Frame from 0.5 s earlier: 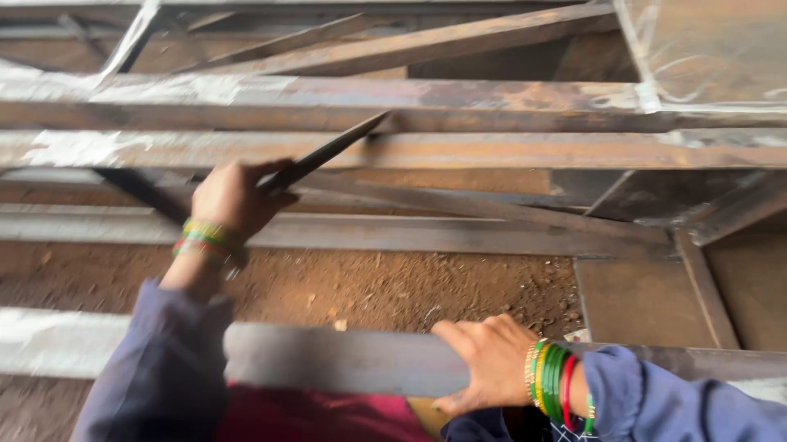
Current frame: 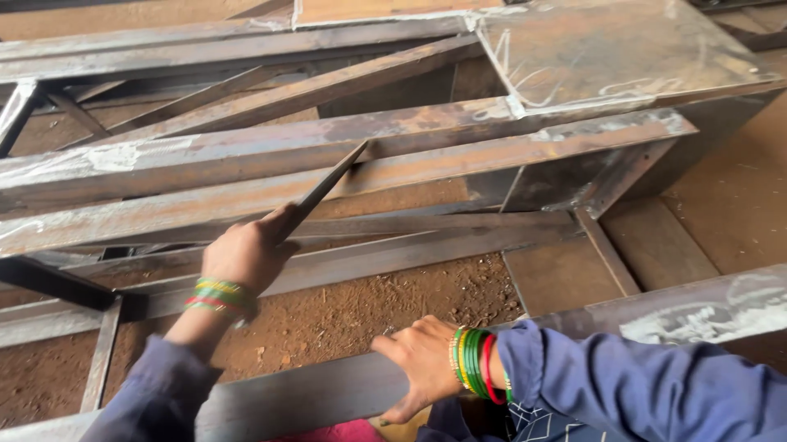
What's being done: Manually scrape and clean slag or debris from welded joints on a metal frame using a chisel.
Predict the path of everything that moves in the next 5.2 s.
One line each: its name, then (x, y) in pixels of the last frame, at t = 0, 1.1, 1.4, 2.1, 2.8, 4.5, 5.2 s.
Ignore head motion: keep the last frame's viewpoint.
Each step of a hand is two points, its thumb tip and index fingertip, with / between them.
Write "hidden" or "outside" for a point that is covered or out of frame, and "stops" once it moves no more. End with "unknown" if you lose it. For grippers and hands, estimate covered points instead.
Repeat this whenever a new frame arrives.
flat metal chisel: (322, 190) (307, 205) (307, 209) (314, 223) (314, 213) (318, 207) (323, 204)
left hand: (296, 247)/(289, 204) (293, 284)/(276, 230) (294, 283)/(274, 229) (299, 294)/(282, 248) (305, 292)/(290, 249) (302, 296)/(290, 251) (308, 293)/(293, 240)
right hand: (389, 419)/(395, 356) (385, 418)/(390, 350) (385, 415)/(390, 348) (382, 410)/(379, 347) (378, 396)/(381, 336) unknown

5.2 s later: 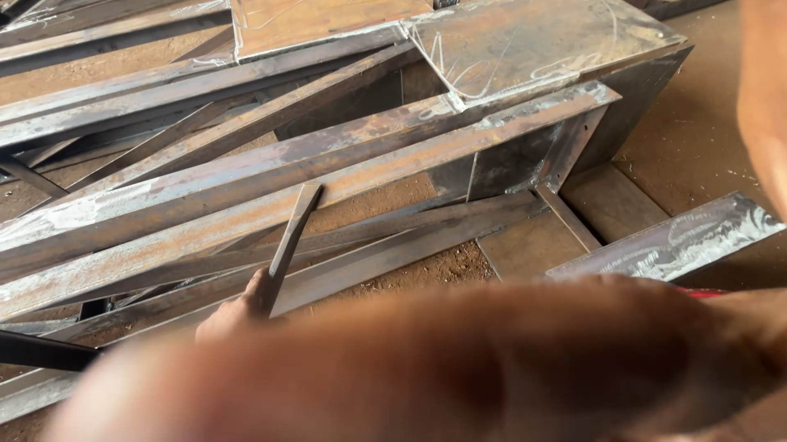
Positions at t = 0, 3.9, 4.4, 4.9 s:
flat metal chisel: (290, 238) (299, 243) (305, 238) (276, 249)
left hand: (291, 326)/(268, 279) (288, 316)/(277, 271) (300, 307)/(295, 273) (309, 296)/(294, 283)

